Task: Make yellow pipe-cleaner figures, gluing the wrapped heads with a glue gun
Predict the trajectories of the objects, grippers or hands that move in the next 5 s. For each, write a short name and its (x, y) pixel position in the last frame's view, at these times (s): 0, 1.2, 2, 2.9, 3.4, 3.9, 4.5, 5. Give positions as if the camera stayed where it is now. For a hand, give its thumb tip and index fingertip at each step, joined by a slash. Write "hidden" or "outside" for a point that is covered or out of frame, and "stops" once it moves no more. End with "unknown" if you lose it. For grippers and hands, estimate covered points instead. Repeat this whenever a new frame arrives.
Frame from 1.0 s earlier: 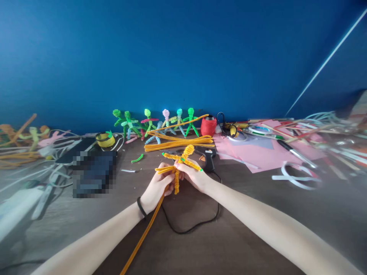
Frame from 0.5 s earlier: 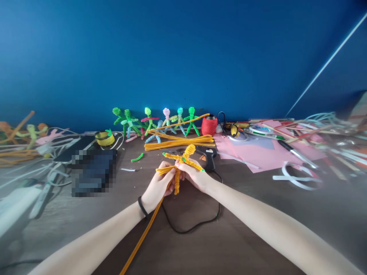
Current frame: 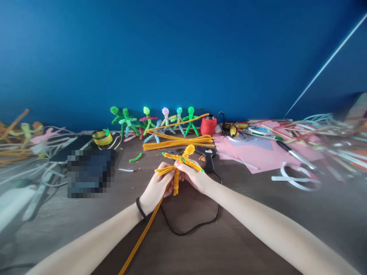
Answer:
left hand: (177, 169)/(173, 173) (175, 176)/(174, 176) (168, 174)/(171, 173) (174, 176)/(173, 176) (173, 179)/(175, 176) (175, 171)/(174, 179) (176, 177)/(176, 181) (174, 178)/(172, 179)
right hand: (177, 165)/(176, 168) (176, 167)/(177, 171) (173, 167)/(176, 171) (174, 170)/(174, 172) (175, 171)/(174, 174) (173, 172)/(173, 173) (172, 172)/(175, 178) (171, 172)/(173, 175)

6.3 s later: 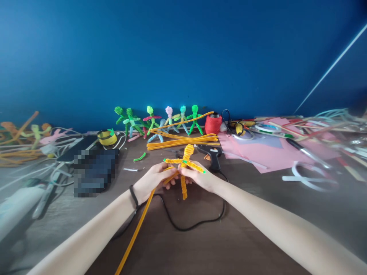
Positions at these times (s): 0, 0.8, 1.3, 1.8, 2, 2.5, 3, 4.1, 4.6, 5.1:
yellow pipe-cleaner figure: (185, 164) (188, 160) (189, 160) (188, 161) (186, 163) (186, 162) (190, 159) (191, 158) (189, 160) (188, 160)
left hand: (180, 170)/(178, 171) (176, 177)/(181, 176) (181, 177)/(178, 191) (173, 175)/(169, 184) (171, 170)/(169, 179) (173, 166)/(175, 179) (182, 180)/(183, 190) (182, 177)/(185, 187) (167, 173)/(168, 178) (172, 166)/(170, 173)
right hand: (178, 170)/(180, 174) (182, 163)/(184, 167) (183, 163)/(183, 164) (180, 167)/(182, 168) (179, 170)/(181, 173) (178, 167)/(182, 171) (182, 163)/(183, 164) (182, 161)/(184, 163) (184, 165)/(183, 164) (180, 166)/(182, 168)

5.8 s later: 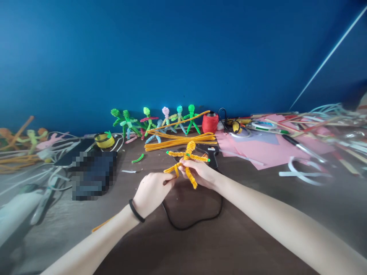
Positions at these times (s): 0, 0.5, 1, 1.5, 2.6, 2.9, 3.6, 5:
left hand: (173, 179)/(176, 188) (171, 171)/(170, 177) (168, 164)/(169, 172) (176, 180)/(174, 194) (170, 177)/(177, 174) (168, 172)/(170, 179) (174, 177)/(169, 192) (169, 178)/(166, 189)

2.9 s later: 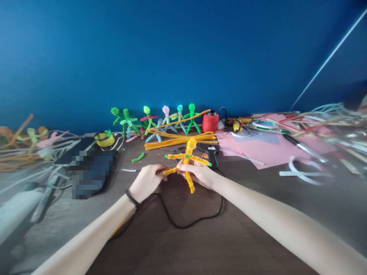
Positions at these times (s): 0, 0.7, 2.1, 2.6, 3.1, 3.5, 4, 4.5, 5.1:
left hand: (168, 171)/(169, 178) (174, 176)/(168, 191) (168, 176)/(166, 188) (171, 178)/(164, 191) (163, 166)/(164, 174) (169, 177)/(174, 181) (167, 173)/(164, 182) (164, 165)/(163, 175) (168, 180)/(171, 188)

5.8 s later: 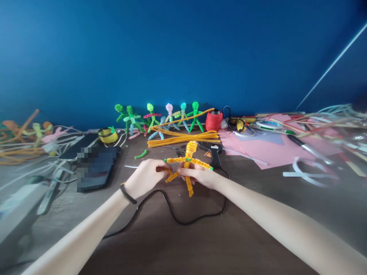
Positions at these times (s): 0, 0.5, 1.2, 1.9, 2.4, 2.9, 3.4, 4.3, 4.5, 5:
yellow pipe-cleaner figure: (188, 162) (190, 158) (193, 155) (188, 163) (187, 161) (192, 156) (191, 158) (187, 161) (189, 159) (191, 157)
left hand: (167, 171)/(173, 174) (168, 166)/(172, 165) (176, 172)/(166, 168) (167, 168)/(167, 171) (168, 166)/(171, 169) (178, 172)/(166, 169) (174, 169)/(174, 173) (167, 169)/(168, 165) (167, 166)/(166, 161) (175, 171)/(178, 169)
right hand: (177, 171)/(181, 174) (178, 164)/(183, 167) (183, 160)/(186, 163) (178, 172)/(181, 175) (177, 169)/(181, 172) (182, 160)/(185, 163) (181, 164)/(183, 168) (177, 170)/(179, 173) (178, 167)/(182, 170) (180, 162)/(185, 166)

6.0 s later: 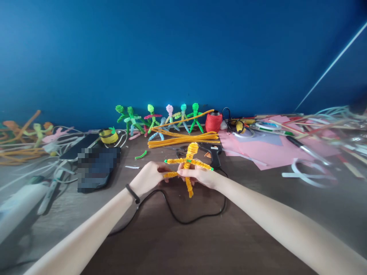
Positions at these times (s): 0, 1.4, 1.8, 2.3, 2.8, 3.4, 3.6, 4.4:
left hand: (172, 175)/(172, 180) (173, 169)/(169, 160) (176, 171)/(168, 162) (181, 173)/(178, 168) (179, 171)/(174, 167) (172, 175)/(171, 180) (171, 172)/(169, 176) (174, 169)/(176, 172)
right hand: (178, 172)/(181, 174) (178, 171)/(182, 177) (180, 162)/(184, 165) (182, 162)/(184, 166) (183, 161)/(183, 166) (183, 168)/(183, 169) (180, 174)/(180, 176) (181, 163)/(184, 167)

